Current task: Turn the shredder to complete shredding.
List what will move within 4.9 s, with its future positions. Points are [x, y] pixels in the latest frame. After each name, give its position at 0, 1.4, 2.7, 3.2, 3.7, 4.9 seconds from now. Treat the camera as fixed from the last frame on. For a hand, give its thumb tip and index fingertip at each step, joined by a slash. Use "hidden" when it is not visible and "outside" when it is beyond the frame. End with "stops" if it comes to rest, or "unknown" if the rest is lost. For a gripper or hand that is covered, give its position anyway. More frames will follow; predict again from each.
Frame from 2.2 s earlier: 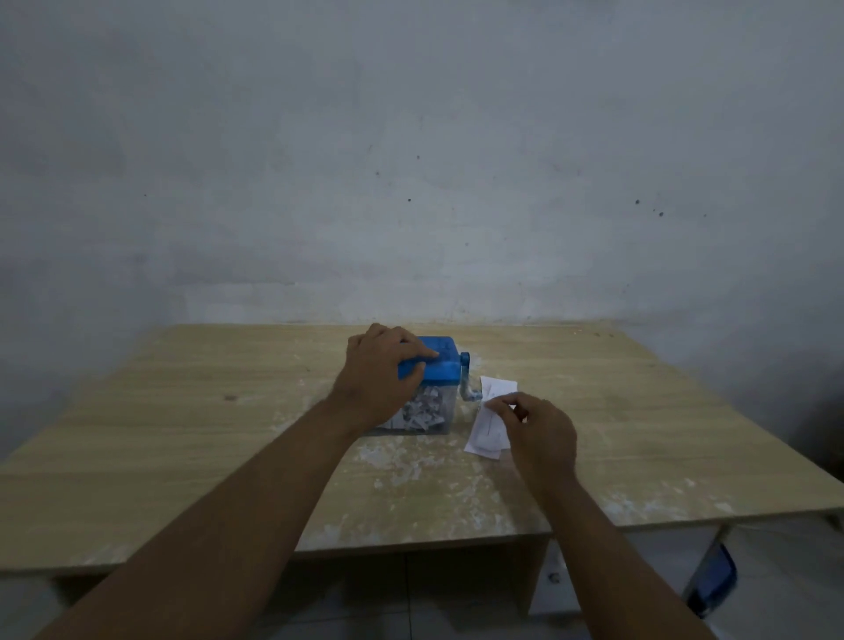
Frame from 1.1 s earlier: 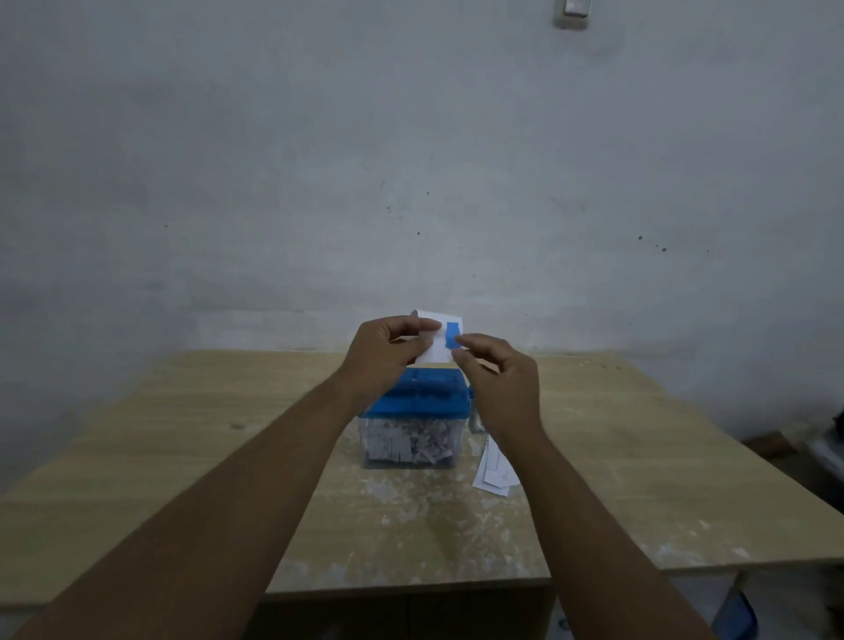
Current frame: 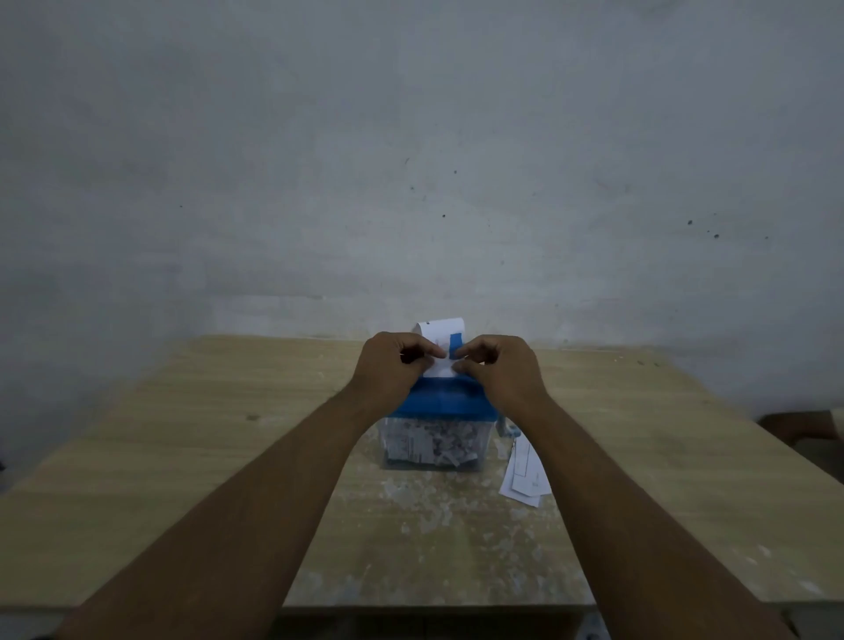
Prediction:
white paper slip with blue mark: [442, 347] [448, 357] [449, 367] stops
shredder crank handle: [508, 426] [511, 415] [519, 399] [506, 391] [501, 363] hidden
left hand: [426, 359]/[438, 354] [458, 386]/[447, 379] [458, 388]/[449, 383] [458, 388]/[448, 382] [456, 386]/[449, 379] [434, 366]/[436, 360]
right hand: [455, 366]/[455, 358] [526, 422]/[519, 429] [533, 390]/[522, 403] [503, 358]/[505, 383] [498, 342]/[493, 356] [458, 368]/[465, 348]

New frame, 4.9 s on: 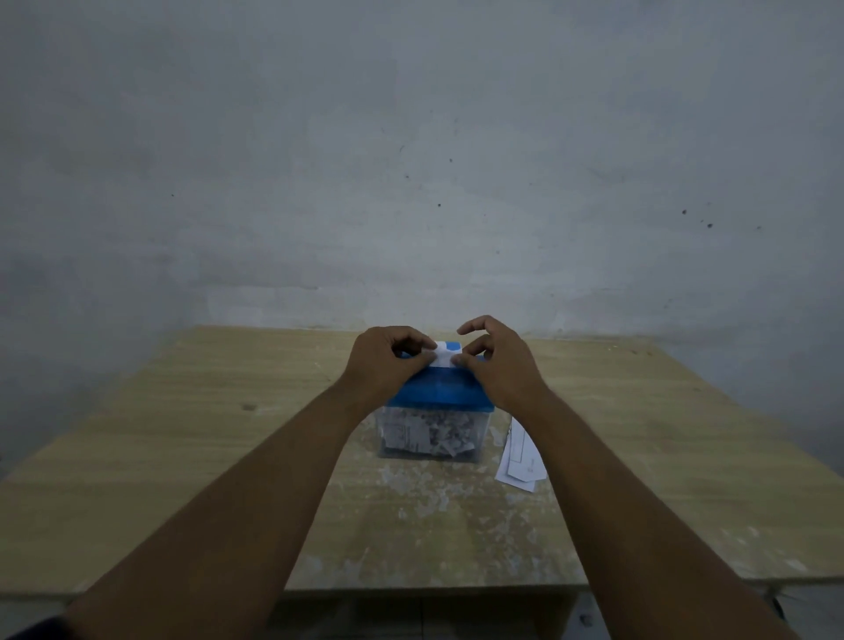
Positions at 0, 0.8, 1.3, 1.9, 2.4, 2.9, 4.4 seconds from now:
shredder crank handle: hidden hidden [504, 385] [507, 409] [509, 360] [504, 395] [517, 389]
left hand: [430, 355]/[432, 349] [434, 355]/[434, 350] [449, 378]/[434, 357] [448, 379]/[434, 359] [449, 376]/[442, 365] [450, 373]/[450, 363] [452, 367]/[454, 369]
right hand: [454, 356]/[461, 336] [456, 358]/[452, 347] [512, 385]/[502, 377] [521, 425]/[519, 399] [527, 335]/[517, 340] [511, 396]/[504, 412] [533, 388]/[520, 397]

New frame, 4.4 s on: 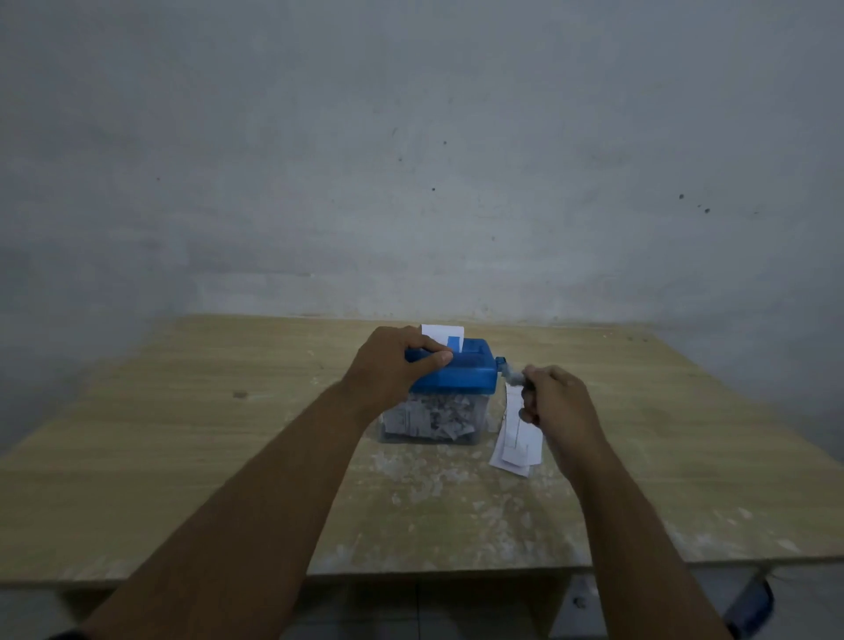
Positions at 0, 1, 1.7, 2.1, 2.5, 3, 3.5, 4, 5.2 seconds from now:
white paper slip with blue mark: [443, 338] [448, 336] [451, 325] [450, 328] [456, 324] [461, 321] [465, 327] [465, 335] [466, 342]
shredder crank handle: [512, 373] [508, 394] [505, 375] [510, 390] [511, 355] [508, 382] [516, 365] [508, 359] [509, 379]
right hand: [528, 372]/[515, 382] [518, 402]/[518, 423] [506, 375]/[501, 380] [525, 395]/[517, 411] [525, 321]/[517, 340] [508, 378]/[508, 387] [530, 348]/[522, 361] [506, 327]/[506, 350] [509, 369]/[509, 384]

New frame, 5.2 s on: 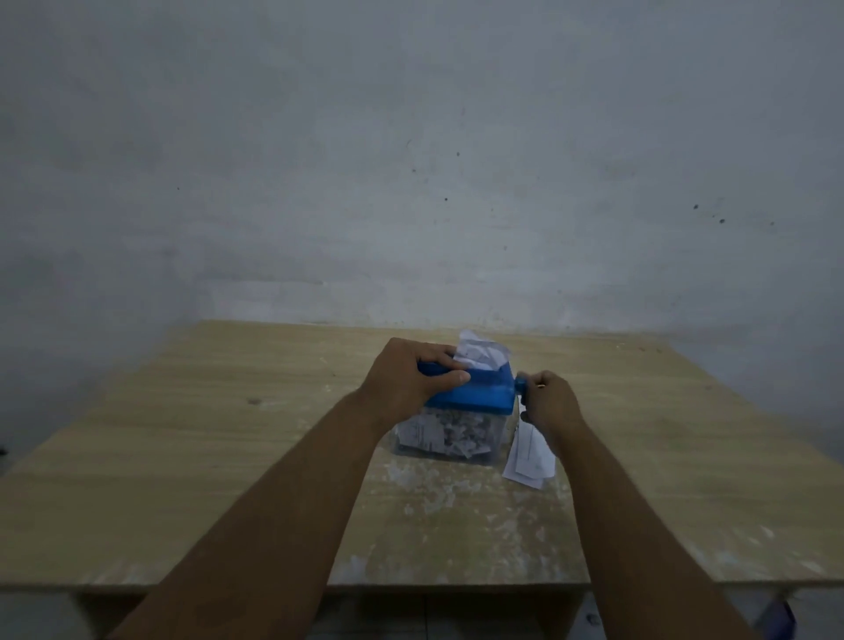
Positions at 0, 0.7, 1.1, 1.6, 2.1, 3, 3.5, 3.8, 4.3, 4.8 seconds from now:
shredder crank handle: [522, 389] [527, 365] [522, 395] [532, 377] [523, 392] [523, 374] [528, 406] [531, 374] [527, 363] [537, 395]
right hand: [523, 379]/[522, 395] [544, 338]/[536, 353] [524, 395]/[521, 407] [551, 362]/[540, 375] [524, 395]/[519, 401] [522, 350]/[523, 369] [540, 416]/[533, 428] [548, 352]/[537, 365] [530, 331]/[527, 364] [557, 388]/[540, 418]

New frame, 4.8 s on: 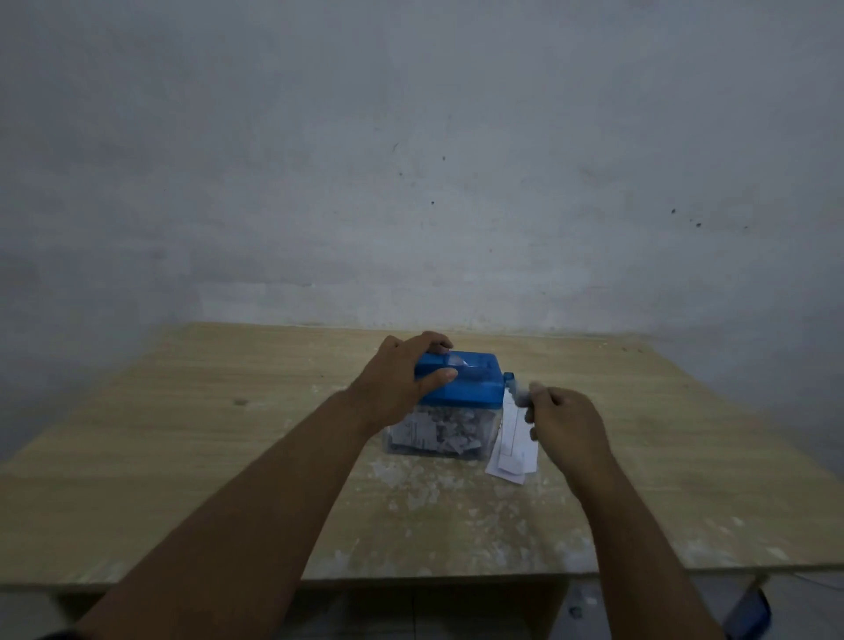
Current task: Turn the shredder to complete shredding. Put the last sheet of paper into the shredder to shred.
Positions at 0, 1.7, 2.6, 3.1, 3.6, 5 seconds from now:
long white paper slip: [518, 438] [518, 438] [518, 438] [518, 438] [525, 435] [450, 319]
shredder crank handle: [517, 392] [511, 383] [510, 369] [501, 397] stops
left hand: [451, 370]/[452, 353] [447, 370]/[450, 361] [447, 368]/[451, 362] [452, 389]/[455, 382] [479, 469]/[490, 460] [442, 313]/[427, 303]
right hand: [536, 385]/[520, 414] [509, 379]/[510, 388] [506, 351]/[507, 366] [519, 433]/[519, 421] [519, 465]/[513, 451] [468, 356]/[477, 337]

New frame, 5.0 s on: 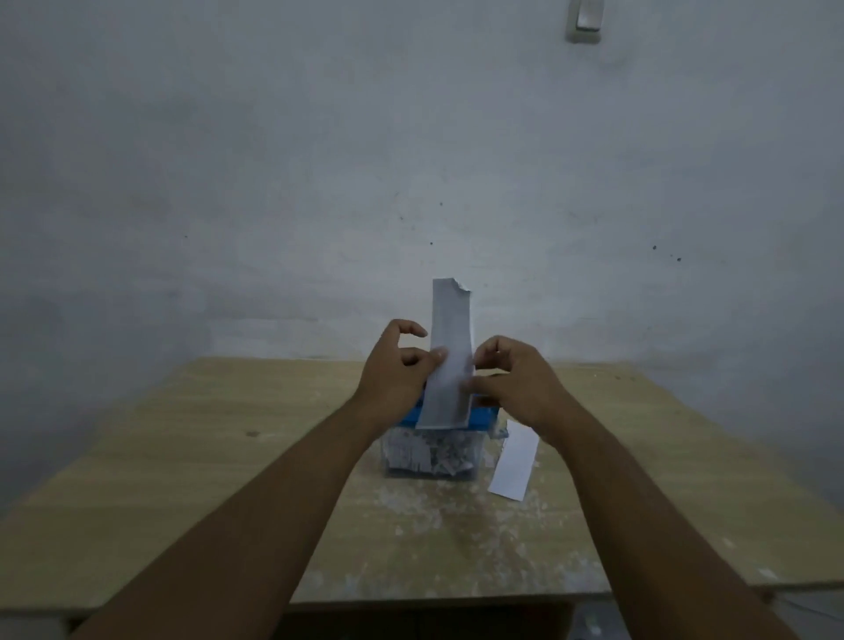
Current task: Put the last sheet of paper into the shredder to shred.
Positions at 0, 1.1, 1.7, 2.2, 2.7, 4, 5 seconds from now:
long white paper slip: [448, 354] [438, 364] [436, 379] [439, 381] stops
shredder crank handle: [498, 428] hidden [498, 427] [505, 408] [501, 389] [502, 387] [508, 401]
left hand: [441, 347]/[428, 338] [429, 377]/[431, 373] [449, 402]/[439, 380] [450, 401]/[442, 381] [448, 401]/[445, 377] [447, 402]/[444, 389] [449, 405]/[445, 393]
right hand: [466, 386]/[473, 369] [460, 378]/[449, 347] [508, 424]/[498, 437] [523, 414]/[514, 413] [517, 381]/[507, 383] [510, 359]/[507, 379] [524, 396]/[514, 401]

